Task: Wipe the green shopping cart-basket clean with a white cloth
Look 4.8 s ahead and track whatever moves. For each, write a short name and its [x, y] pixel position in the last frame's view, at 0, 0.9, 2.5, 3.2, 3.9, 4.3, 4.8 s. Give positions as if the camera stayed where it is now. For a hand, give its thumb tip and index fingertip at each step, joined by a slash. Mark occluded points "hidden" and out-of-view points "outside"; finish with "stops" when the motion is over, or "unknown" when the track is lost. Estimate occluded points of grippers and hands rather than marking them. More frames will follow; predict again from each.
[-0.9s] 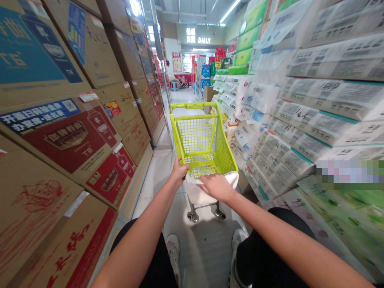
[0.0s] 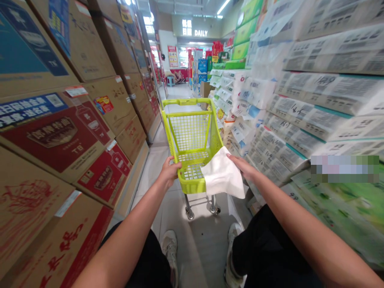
lime green shopping cart: [194, 147] [176, 147] [211, 152] [221, 154] [221, 152] [217, 152] [218, 153]
white cloth: [223, 175] [175, 189] [186, 180] [192, 180] [199, 175] [243, 160] [222, 169]
left hand: [183, 168]/[178, 159] [186, 171]/[184, 168] [157, 166]/[153, 157] [168, 162]/[167, 154] stops
right hand: [227, 155]/[225, 160] [193, 167]/[199, 162] [168, 177]/[179, 174] [176, 179]/[187, 172] [180, 174]/[197, 171] [219, 154]/[234, 157] [205, 161]/[221, 165]

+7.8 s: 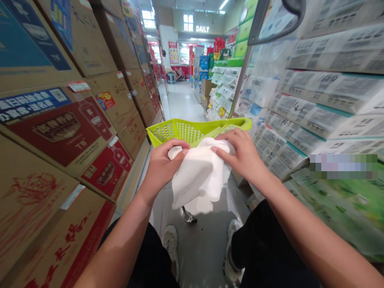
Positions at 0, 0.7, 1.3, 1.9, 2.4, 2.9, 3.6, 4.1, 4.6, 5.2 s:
lime green shopping cart: [192, 136] [188, 140] [184, 144] [183, 142] [179, 146] [172, 147] [188, 146] [190, 153] [189, 150] [194, 144]
white cloth: [200, 172] [205, 156] [224, 142] [215, 146] [216, 144] [226, 160] [206, 162] [242, 157] [223, 160] [195, 162]
left hand: [187, 150]/[188, 148] [181, 134]/[182, 125] [181, 146]/[172, 156] [177, 148]/[170, 157] [142, 141]/[147, 146] [144, 146]/[149, 137] [162, 153]/[161, 161] [141, 150]/[145, 155] [135, 149]/[140, 152] [143, 149]/[147, 152]
right hand: [214, 149]/[216, 140] [198, 122]/[202, 123] [212, 123]/[210, 127] [200, 129]/[202, 134] [219, 131]/[216, 131] [236, 130]/[223, 137] [196, 144]/[192, 148] [228, 147]/[227, 153] [212, 148]/[215, 155] [188, 149]/[187, 155]

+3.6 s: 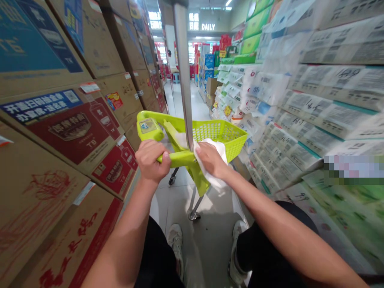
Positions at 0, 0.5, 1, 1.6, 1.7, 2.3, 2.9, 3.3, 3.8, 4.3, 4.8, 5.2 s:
lime green shopping cart: [195, 146] [196, 153] [195, 150] [200, 144] [198, 147] [204, 147] [202, 151] [197, 152] [197, 153] [192, 153] [198, 151] [197, 152]
white cloth: [213, 162] [250, 158] [230, 161] [201, 162] [214, 162] [207, 164] [225, 162] [236, 164] [209, 169] [241, 164] [214, 164] [235, 163]
left hand: [169, 153]/[167, 160] [148, 149]/[152, 155] [142, 148]/[147, 151] [150, 149]/[153, 151] [147, 148]/[151, 151] [152, 150]/[157, 153] [148, 150]/[153, 151] [139, 151]/[145, 151] [138, 153]/[144, 153] [135, 150]/[140, 151] [145, 150]/[151, 152] [143, 147]/[149, 150]
right hand: [203, 144]/[198, 148] [235, 147]/[234, 153] [219, 148]/[221, 155] [194, 148]/[193, 155] [208, 149]/[208, 155] [200, 153]/[199, 159] [219, 157]/[217, 160] [231, 162]/[230, 161] [200, 163]/[204, 161] [229, 164]/[236, 161] [204, 164]/[210, 159] [223, 163]/[230, 160]

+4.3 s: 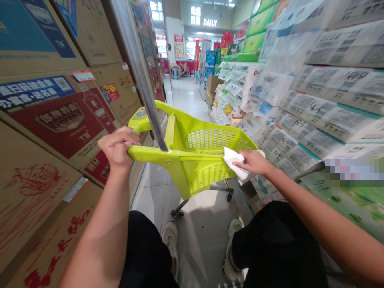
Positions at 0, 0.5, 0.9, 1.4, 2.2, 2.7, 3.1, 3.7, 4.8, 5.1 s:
lime green shopping cart: [193, 150] [200, 149] [198, 150] [197, 145] [190, 143] [190, 143] [190, 143] [191, 143] [190, 147] [190, 148]
white cloth: [241, 163] [215, 162] [236, 162] [235, 160] [218, 161] [220, 187] [221, 160] [218, 164] [242, 163] [214, 172]
left hand: [133, 145]/[139, 146] [145, 145]/[150, 148] [142, 141]/[148, 145] [186, 154]/[190, 147] [208, 146]/[220, 144] [228, 163]/[224, 161] [201, 140]/[196, 139] [201, 143]/[185, 150] [197, 149]/[189, 155] [200, 150]/[191, 155]
right hand: [230, 163]/[236, 160] [204, 162]/[210, 157] [224, 162]/[230, 159] [228, 151]/[228, 158] [213, 146]/[213, 132] [213, 149]/[212, 142] [241, 131]/[242, 125] [204, 156]/[207, 156] [238, 154]/[237, 160] [204, 152]/[201, 161]

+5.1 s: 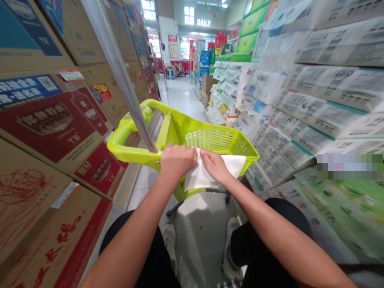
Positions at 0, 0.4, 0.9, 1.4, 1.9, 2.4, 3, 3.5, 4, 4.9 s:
lime green shopping cart: [186, 147] [187, 148] [191, 146] [190, 142] [189, 139] [189, 137] [192, 141] [198, 141] [201, 141] [200, 144]
white cloth: [211, 170] [242, 165] [210, 170] [220, 178] [197, 194] [205, 178] [204, 182] [215, 174] [214, 178] [210, 188]
left hand: [196, 149]/[188, 155] [192, 147]/[181, 154] [190, 142]/[180, 149] [170, 133]/[168, 135] [188, 166]/[184, 170] [188, 159]/[187, 155] [177, 157]/[174, 144] [181, 154]/[176, 141] [179, 154]/[180, 137] [219, 191]/[212, 181]
right hand: [201, 151]/[197, 160] [242, 151]/[244, 161] [202, 151]/[204, 157] [213, 172]/[211, 165] [209, 178]/[217, 185] [220, 156]/[224, 144] [170, 187]/[177, 183] [193, 184]/[199, 180] [202, 189]/[200, 178] [230, 161]/[230, 162]

